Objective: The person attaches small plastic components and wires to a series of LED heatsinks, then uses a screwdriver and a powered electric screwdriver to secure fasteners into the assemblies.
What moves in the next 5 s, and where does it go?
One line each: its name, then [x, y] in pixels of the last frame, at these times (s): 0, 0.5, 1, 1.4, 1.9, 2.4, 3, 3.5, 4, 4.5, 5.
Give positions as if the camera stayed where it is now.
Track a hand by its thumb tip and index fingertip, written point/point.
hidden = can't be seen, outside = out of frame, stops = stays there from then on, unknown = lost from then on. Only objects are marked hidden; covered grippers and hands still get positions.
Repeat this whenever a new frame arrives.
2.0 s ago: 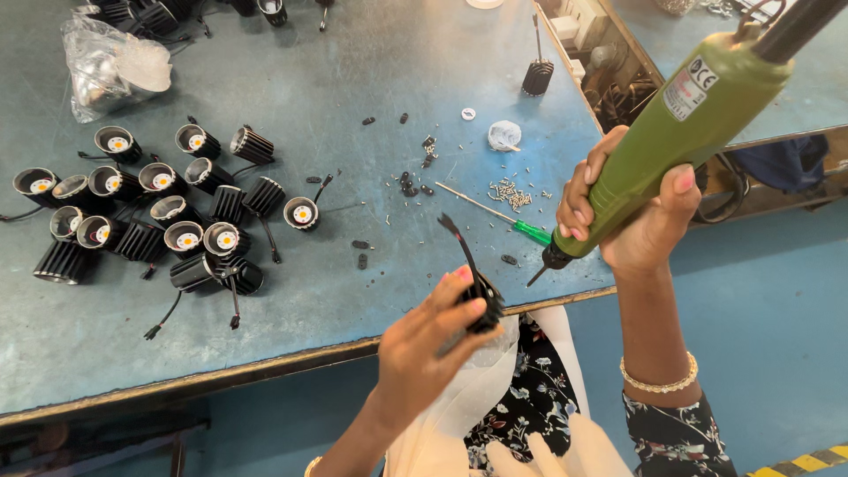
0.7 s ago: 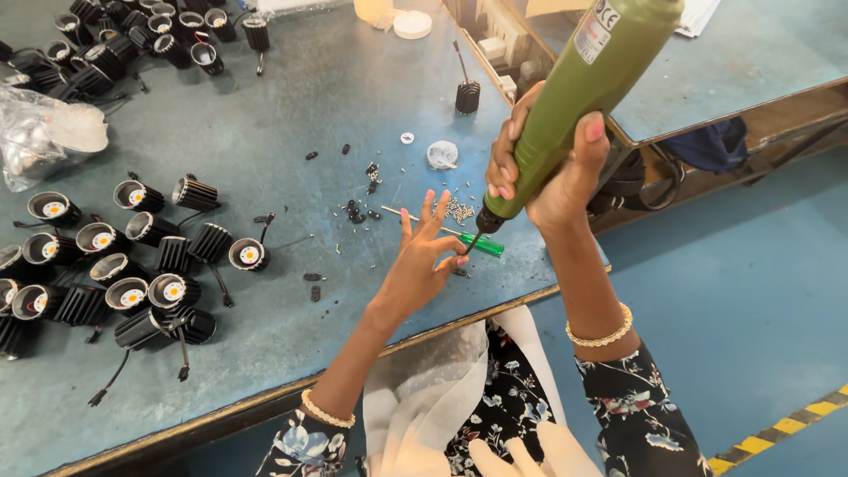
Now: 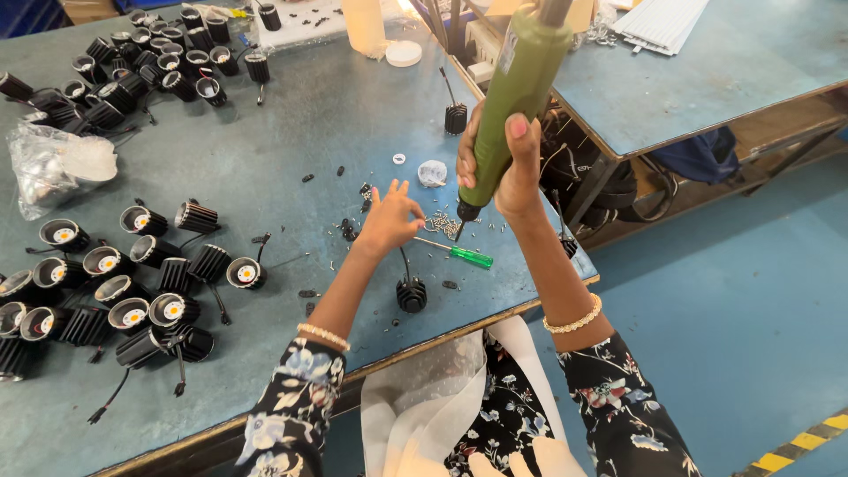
green electric screwdriver: [510, 113] [528, 131] [526, 129] [501, 124] [447, 132] [437, 146] [441, 156] [373, 166] [368, 168] [396, 171] [386, 170]
left hand: [421, 223]/[422, 217] [431, 211]/[430, 208] [435, 195]/[433, 192] [422, 272]/[415, 269] [423, 276]/[416, 273] [418, 275]/[417, 269] [418, 290]/[427, 269] [420, 310]/[408, 288] [420, 310]/[407, 292] [431, 303]/[416, 284] [432, 304]/[417, 285]
right hand: [526, 125]/[477, 131] [543, 138]/[497, 145] [541, 144]/[497, 150] [541, 129]/[472, 148] [474, 151]/[424, 161] [449, 168]/[417, 170] [451, 171]/[422, 178] [368, 202]/[366, 189] [374, 215]/[370, 200] [397, 191]/[384, 203] [388, 196]/[380, 208]

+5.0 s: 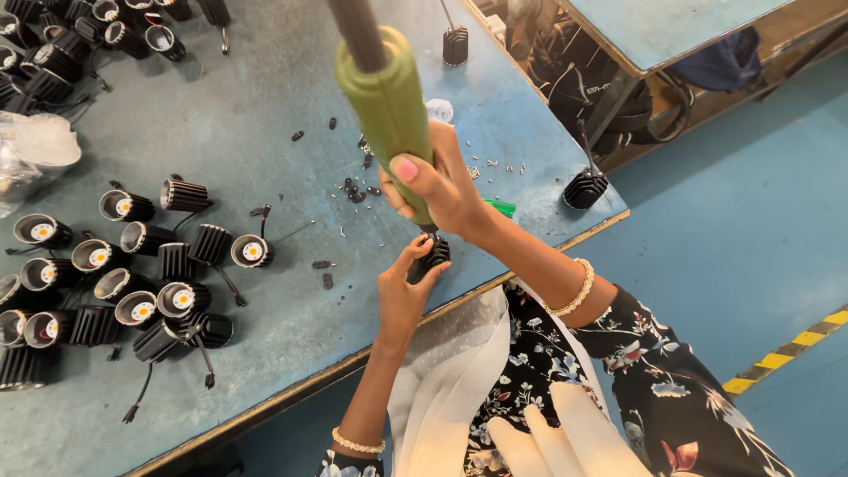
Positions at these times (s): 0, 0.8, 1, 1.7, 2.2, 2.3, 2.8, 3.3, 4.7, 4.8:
green electric screwdriver: [395, 126] [397, 114] [385, 119] [545, 70] [498, 94] [478, 97] [474, 103] [463, 97] [450, 112] [446, 108]
left hand: [446, 265]/[428, 245] [448, 263]/[421, 241] [448, 262]/[420, 242] [429, 256]/[409, 239] [448, 265]/[427, 246] stops
right hand: [402, 161]/[389, 171] [410, 152]/[390, 170] [403, 163]/[391, 179] [578, 63]/[510, 83] [518, 129]/[456, 130] [499, 134]/[441, 147] [480, 141]/[437, 139] [475, 126]/[436, 129] [450, 154]/[424, 137] [446, 149]/[422, 143]

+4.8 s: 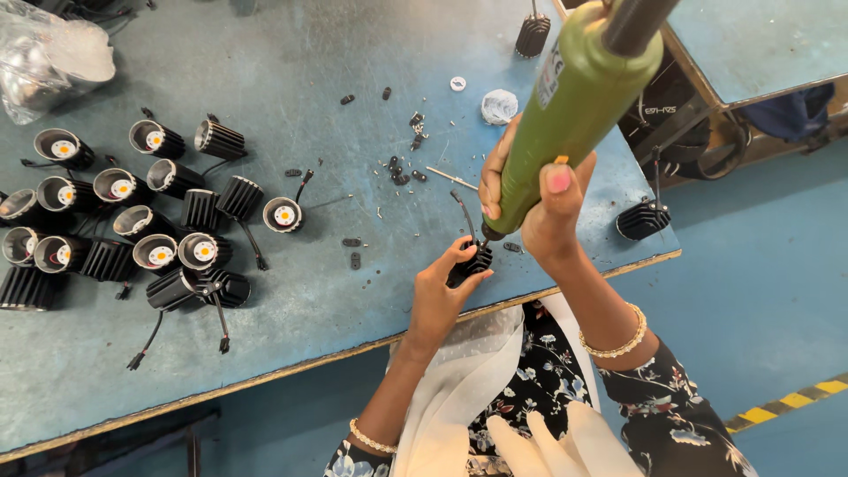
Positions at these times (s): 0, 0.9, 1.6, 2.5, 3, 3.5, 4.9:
green electric screwdriver: [563, 119] [582, 107] [654, 93] [678, 99] [654, 95] [662, 94] [650, 42]
left hand: [489, 274]/[470, 244] [492, 275]/[472, 245] [493, 258]/[490, 254] [516, 256]/[513, 241] [469, 254]/[438, 206] [484, 281]/[467, 229] [484, 280]/[464, 233]
right hand: [566, 169]/[514, 148] [603, 142]/[530, 147] [709, 139]/[574, 135] [753, 129]/[605, 128] [690, 122]/[596, 125] [676, 139]/[655, 80] [494, 261]/[490, 249]

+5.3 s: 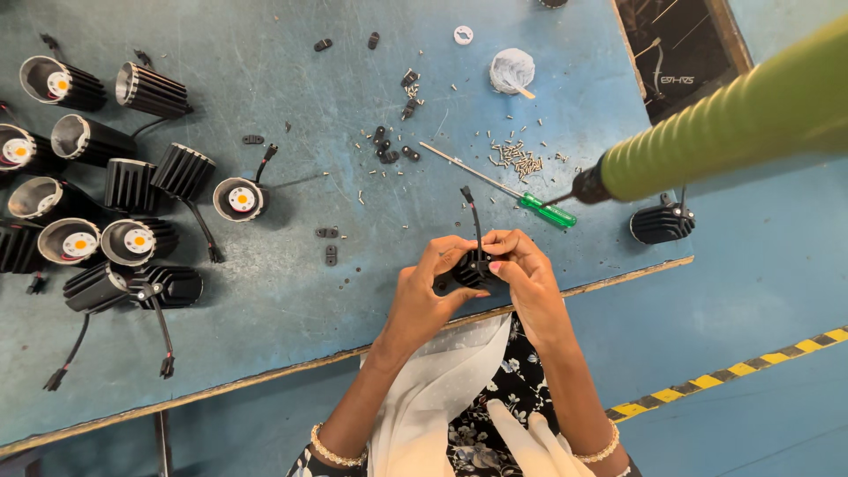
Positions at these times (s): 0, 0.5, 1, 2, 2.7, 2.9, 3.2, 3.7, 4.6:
black finned LED heatsink with wire: [472, 269] [471, 265] [470, 273] [474, 271] [471, 271] [473, 270] [469, 283] [448, 287] [466, 266]
manual screwdriver with green handle: [522, 200] [522, 200] [546, 184] [608, 247] [581, 228] [570, 227] [506, 214] stops
left hand: [482, 292]/[466, 243] [484, 284]/[460, 245] [473, 277]/[453, 245] [489, 289]/[467, 240] [489, 287]/[468, 242] [489, 286]/[467, 241] [480, 299]/[461, 256] [459, 295]/[434, 251] [481, 282]/[457, 236]
right hand: [494, 267]/[493, 257] [530, 250]/[531, 235] [575, 226]/[585, 207] [698, 286]/[705, 260] [654, 253]/[652, 230] [624, 262]/[629, 224] [513, 289]/[565, 234] [547, 331]/[531, 264] [514, 260]/[524, 211]

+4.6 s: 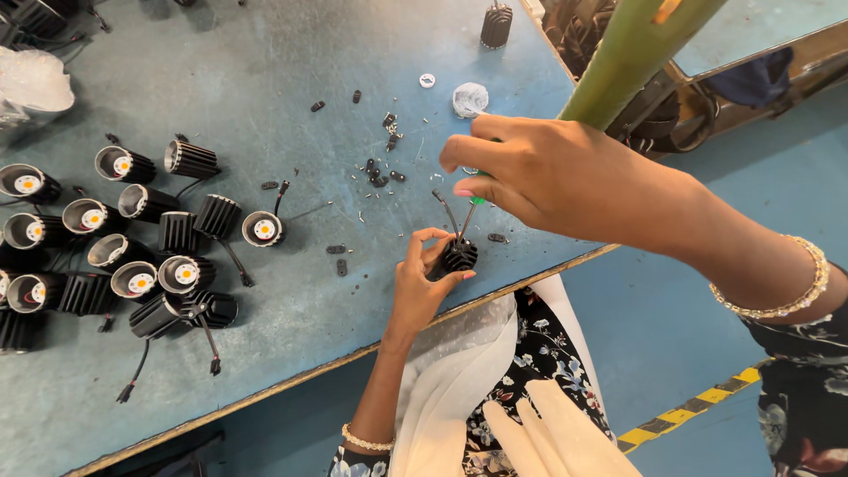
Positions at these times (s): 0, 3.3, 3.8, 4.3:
black finned LED heatsink with wire: [454, 258] [467, 268] [467, 253] [469, 249]
manual screwdriver with green handle: [476, 199] hidden [517, 213] [510, 210]
left hand: [470, 273]/[444, 236] [481, 281]/[464, 260] [480, 270]/[458, 247] [475, 266]/[457, 241]

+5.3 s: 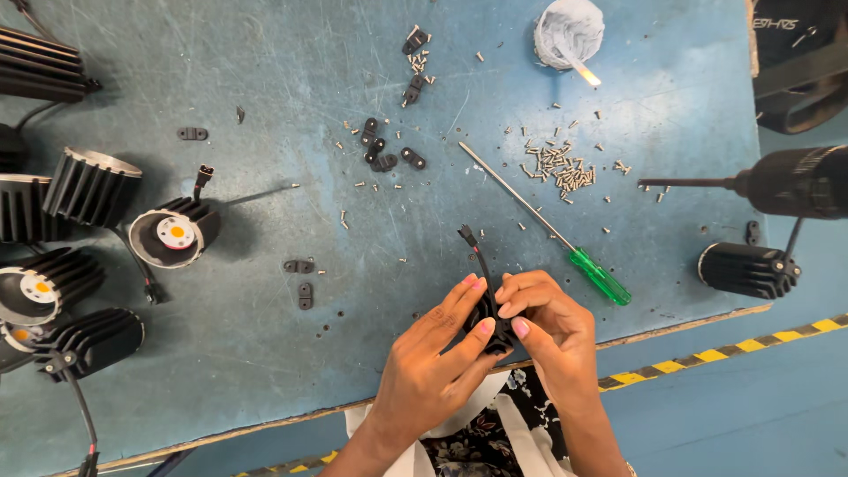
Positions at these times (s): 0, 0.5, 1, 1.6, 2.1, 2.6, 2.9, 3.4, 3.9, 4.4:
black finned LED heatsink with wire: [490, 326] [491, 327] [492, 331] [493, 326] [492, 327] [493, 344] [487, 341] [484, 335] [489, 340] [487, 352]
left hand: [498, 357]/[483, 328] [503, 358]/[484, 325] [488, 343]/[484, 326] [485, 339]/[488, 328] [483, 336]/[487, 320] [484, 342]/[487, 327] [481, 339]/[483, 324] [479, 333]/[482, 321] [481, 338]/[486, 324] [486, 344]/[490, 325]
right hand: [513, 323]/[508, 314] [513, 335]/[511, 317] [511, 342]/[512, 324] [514, 337]/[515, 326] [513, 331]/[519, 325] [536, 238]/[527, 225] [413, 206]/[400, 188] [410, 178]/[415, 165] [530, 339]/[537, 333] [515, 356]/[518, 348]

